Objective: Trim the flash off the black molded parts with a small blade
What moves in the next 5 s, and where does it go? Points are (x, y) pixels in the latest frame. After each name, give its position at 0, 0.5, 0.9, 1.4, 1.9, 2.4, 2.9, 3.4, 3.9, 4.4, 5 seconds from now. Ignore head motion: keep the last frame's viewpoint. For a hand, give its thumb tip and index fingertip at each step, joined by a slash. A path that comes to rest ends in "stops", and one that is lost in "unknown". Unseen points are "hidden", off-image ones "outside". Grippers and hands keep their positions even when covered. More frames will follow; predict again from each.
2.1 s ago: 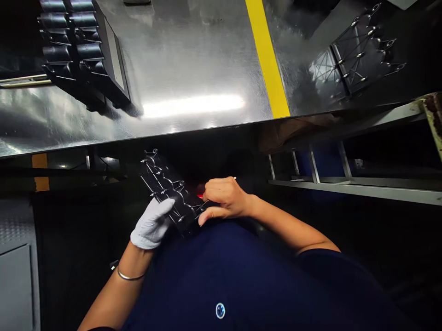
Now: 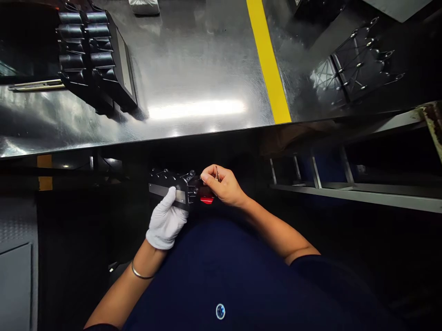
black molded plastic housing: (174, 190) (171, 196) (171, 193) (176, 200) (183, 206) (166, 189) (176, 191) (169, 194) (168, 195) (174, 207) (136, 195)
small metal trimming knife: (215, 175) (211, 192) (220, 185) (222, 176) (226, 180) (208, 181) (205, 178) (217, 186) (218, 184) (218, 170) (208, 195)
left hand: (174, 190)/(174, 174) (176, 210)/(178, 196) (179, 201)/(176, 186) (174, 202)/(178, 185) (181, 207)/(183, 197) (162, 194)/(167, 176) (171, 196)/(174, 177) (167, 197)/(167, 186) (167, 198)/(171, 180) (173, 207)/(175, 188) (174, 198)/(158, 186)
right hand: (201, 173)/(204, 179) (199, 219)/(206, 205) (195, 213)/(211, 198) (202, 186)/(207, 187) (209, 203)/(220, 203) (195, 177)/(194, 185) (202, 176)/(198, 186) (200, 188)/(195, 193) (200, 187)/(196, 191) (207, 167)/(203, 175) (196, 193)/(197, 205)

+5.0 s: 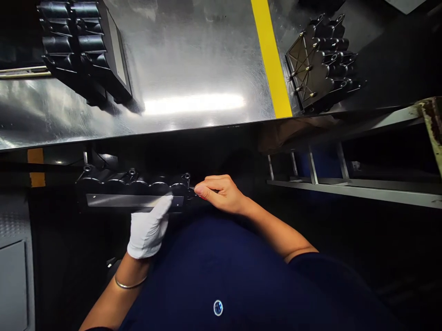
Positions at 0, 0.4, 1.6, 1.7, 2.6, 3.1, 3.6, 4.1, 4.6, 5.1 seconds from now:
black molded plastic housing: (133, 191) (139, 193) (149, 192) (149, 192) (172, 192) (173, 191) (159, 186) (187, 184) (178, 184) (189, 207)
small metal trimming knife: (207, 190) (209, 186) (221, 186) (221, 187) (229, 176) (228, 178) (234, 186) (215, 183) (213, 163) (217, 191)
left hand: (173, 193)/(156, 182) (174, 198)/(157, 186) (178, 190)/(171, 184) (178, 189)/(171, 182) (186, 193)/(188, 187) (186, 193)/(189, 188) (167, 187)/(168, 179) (170, 186)/(171, 186) (172, 168)/(178, 182) (184, 184)/(183, 199)
right hand: (195, 189)/(196, 201) (195, 184)/(196, 194) (198, 182)/(201, 191) (197, 183)/(201, 192) (204, 199)/(217, 197) (204, 199)/(216, 198) (213, 209)/(224, 206) (189, 201)/(187, 174) (202, 168)/(195, 164) (208, 195)/(194, 186)

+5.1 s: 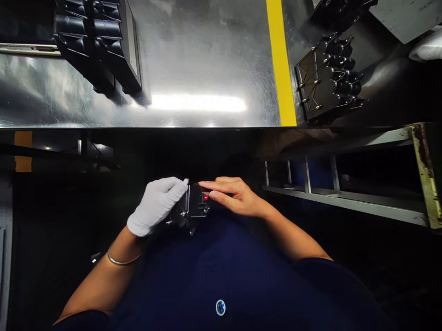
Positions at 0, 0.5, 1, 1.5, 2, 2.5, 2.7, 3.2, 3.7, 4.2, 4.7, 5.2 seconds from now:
black molded plastic housing: (190, 206) (190, 206) (187, 202) (189, 202) (191, 206) (189, 202) (189, 202) (194, 210) (187, 201) (185, 196) (180, 197) (181, 198)
small metal trimming knife: (220, 192) (218, 192) (217, 187) (216, 189) (223, 196) (222, 191) (220, 191) (225, 201) (225, 192) (220, 189) (227, 175) (224, 181)
left hand: (187, 182)/(183, 197) (188, 181)/(183, 197) (180, 182)/(178, 194) (180, 182)/(178, 194) (183, 183)/(179, 197) (181, 179)/(174, 196) (181, 179)/(175, 196) (187, 189)/(182, 201) (181, 179)/(175, 196) (175, 171)/(171, 194) (178, 168)/(181, 185) (176, 169)/(179, 187)
right hand: (210, 195)/(197, 185) (209, 194)/(196, 185) (211, 181)/(208, 192) (205, 187)/(202, 195) (208, 197)/(213, 208) (206, 194)/(206, 202) (207, 194)/(206, 201) (213, 208)/(220, 218) (197, 215)/(217, 204) (197, 205)/(213, 203) (205, 172)/(206, 177) (202, 177)/(203, 184)

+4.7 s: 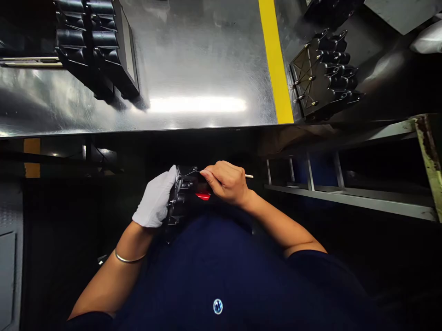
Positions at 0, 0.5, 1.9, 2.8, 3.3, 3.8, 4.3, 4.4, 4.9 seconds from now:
black molded plastic housing: (181, 198) (182, 198) (187, 191) (131, 42) stops
small metal trimming knife: (225, 174) (222, 180) (223, 189) (199, 49) (334, 104) (244, 126) (245, 119) (247, 119) (251, 135)
black molded plastic housing: (313, 78) (313, 78) (313, 78) (313, 78) (305, 82) (199, 152) (198, 157) stops
left hand: (177, 169)/(181, 185) (175, 169)/(179, 187) (172, 173)/(173, 186) (154, 160)/(156, 158) (201, 156)/(200, 155) (195, 154)/(193, 151) (192, 161)/(193, 157) stops
right hand: (202, 172)/(205, 177) (200, 177)/(202, 184) (196, 215)/(218, 203) (163, 43)/(175, 16) (309, 90)/(310, 95) (232, 119)/(229, 122) (215, 112)/(222, 120) (214, 110)/(222, 119) (219, 133)/(223, 140)

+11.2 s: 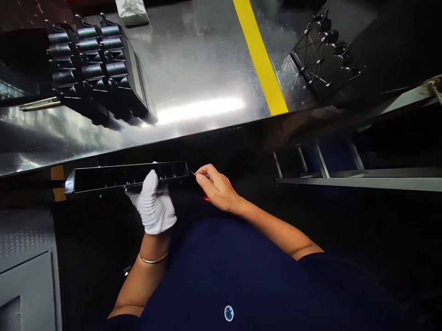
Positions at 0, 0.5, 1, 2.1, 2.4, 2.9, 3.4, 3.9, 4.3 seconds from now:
small metal trimming knife: (207, 181) (201, 184) (210, 185) (210, 176) (215, 160) (227, 161) (222, 165) (230, 164) (218, 167)
black molded plastic housing: hidden hidden hidden (174, 192) (179, 200) (170, 218) (178, 228) (177, 225) (177, 214)
right hand: (194, 176)/(193, 175) (190, 180)/(192, 184) (197, 189)/(194, 189) (191, 184)/(191, 185) (196, 161)/(196, 164) (209, 181)/(210, 178) (206, 174)/(206, 174) (212, 184)/(211, 181) (201, 163)/(200, 169)

